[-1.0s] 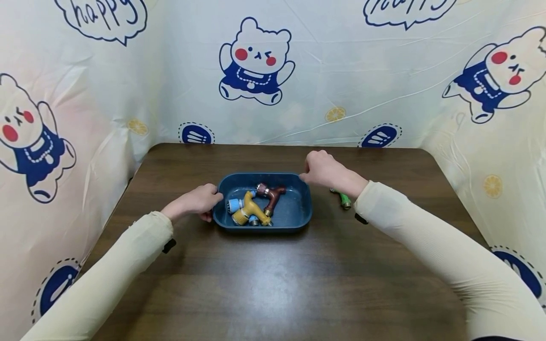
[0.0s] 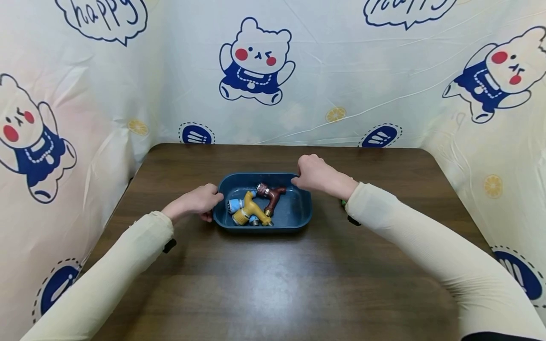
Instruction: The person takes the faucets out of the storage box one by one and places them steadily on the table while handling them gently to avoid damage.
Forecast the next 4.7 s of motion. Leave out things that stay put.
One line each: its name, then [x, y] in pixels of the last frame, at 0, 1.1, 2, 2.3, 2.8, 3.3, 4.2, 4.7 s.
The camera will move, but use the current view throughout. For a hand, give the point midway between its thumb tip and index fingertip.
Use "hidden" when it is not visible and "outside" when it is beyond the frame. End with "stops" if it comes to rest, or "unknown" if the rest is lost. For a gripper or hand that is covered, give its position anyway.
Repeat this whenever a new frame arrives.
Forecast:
right hand: [291, 183] [281, 189] [276, 191] [273, 191] [269, 194] [268, 196] [264, 201] [262, 201]

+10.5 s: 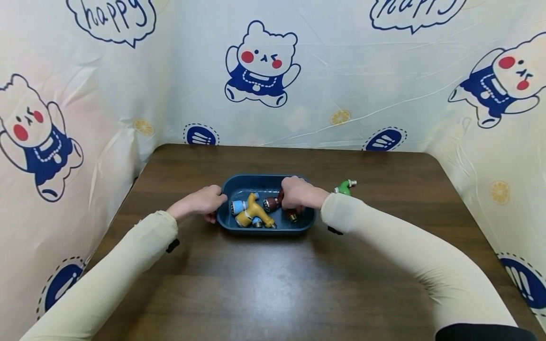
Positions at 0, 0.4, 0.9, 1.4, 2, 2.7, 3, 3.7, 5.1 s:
dark red faucet: [282, 202] [284, 201] [285, 200] [285, 198] [287, 197] [288, 195] [288, 194] [291, 193] [302, 190]
right hand: [276, 204] [278, 204] [280, 201] [279, 200] [279, 199] [282, 197] [283, 198] [289, 198] [299, 195]

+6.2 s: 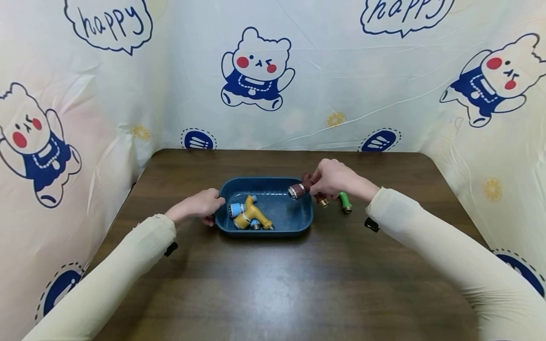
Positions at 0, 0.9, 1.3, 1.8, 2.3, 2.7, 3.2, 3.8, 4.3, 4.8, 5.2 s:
dark red faucet: [309, 188] [319, 185] [323, 185] [327, 185] [333, 185] [337, 186] [341, 186] [346, 187] [350, 187] [354, 188] [359, 189]
right hand: [304, 193] [314, 190] [319, 191] [323, 192] [329, 192] [333, 192] [338, 193] [341, 193] [346, 195] [350, 195] [355, 197]

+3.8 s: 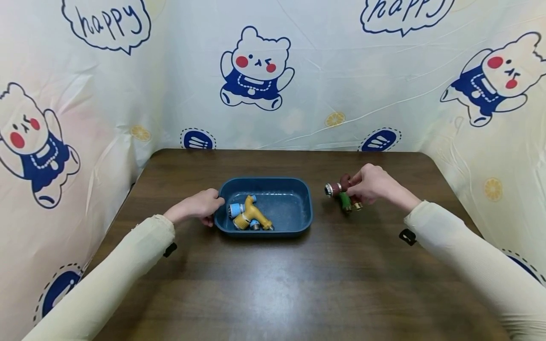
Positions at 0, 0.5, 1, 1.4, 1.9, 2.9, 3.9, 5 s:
dark red faucet: [346, 187] [350, 187] [354, 188] [359, 189] [364, 191] [370, 191] [376, 193] [380, 191]
right hand: [341, 193] [346, 195] [350, 195] [355, 197] [358, 199] [365, 198] [371, 199] [374, 198]

